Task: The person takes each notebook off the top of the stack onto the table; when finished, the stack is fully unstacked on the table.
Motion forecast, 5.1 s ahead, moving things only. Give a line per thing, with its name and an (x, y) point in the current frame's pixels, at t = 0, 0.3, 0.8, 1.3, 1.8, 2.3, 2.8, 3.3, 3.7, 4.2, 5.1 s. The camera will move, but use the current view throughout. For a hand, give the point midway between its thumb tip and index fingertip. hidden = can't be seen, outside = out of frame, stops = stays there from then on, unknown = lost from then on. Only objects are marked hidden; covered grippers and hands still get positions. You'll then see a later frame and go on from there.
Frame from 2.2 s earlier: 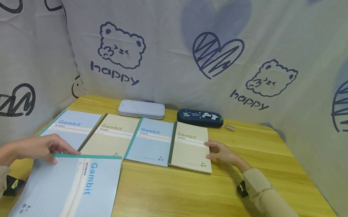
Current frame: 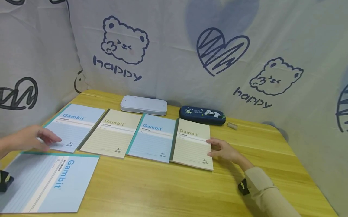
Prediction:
left hand: (62, 144) (71, 138) (101, 130) (126, 128) (147, 130) (164, 131) (179, 138) (180, 141) (181, 142) (180, 140) (179, 135)

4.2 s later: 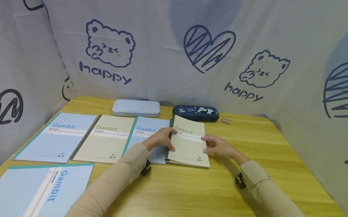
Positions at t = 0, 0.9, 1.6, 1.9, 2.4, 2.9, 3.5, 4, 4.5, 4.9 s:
beige Gambit notebook: (188, 141) (187, 139) (176, 141) (170, 147) (160, 160) (150, 177) (140, 188) (130, 195) (126, 195) (126, 195)
left hand: (175, 140) (173, 135) (162, 134) (156, 134) (147, 142) (140, 153) (133, 163) (129, 165) (127, 164) (136, 154)

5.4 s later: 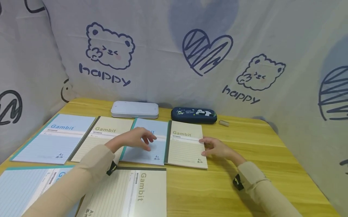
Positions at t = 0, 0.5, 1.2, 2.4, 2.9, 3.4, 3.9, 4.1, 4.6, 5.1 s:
beige Gambit notebook: (186, 143) (186, 143) (186, 144) (211, 139) (227, 140) (225, 145) (222, 146) stops
left hand: (153, 143) (161, 141) (165, 141) stops
right hand: (198, 145) (197, 144) (195, 141) (221, 134) (236, 137) (233, 142) (229, 146) (226, 144) (205, 141) (197, 140)

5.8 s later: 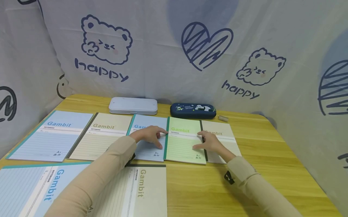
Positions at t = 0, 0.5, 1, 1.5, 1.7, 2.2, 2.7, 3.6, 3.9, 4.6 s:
light green Gambit notebook: (185, 140) (185, 139) (187, 139) (187, 139) (188, 138) (192, 135) (204, 135) (247, 135) (257, 137) (259, 144)
right hand: (193, 138) (190, 137) (193, 135) (197, 136) (195, 137) (200, 126) (213, 127) (252, 128) (262, 130) (264, 137)

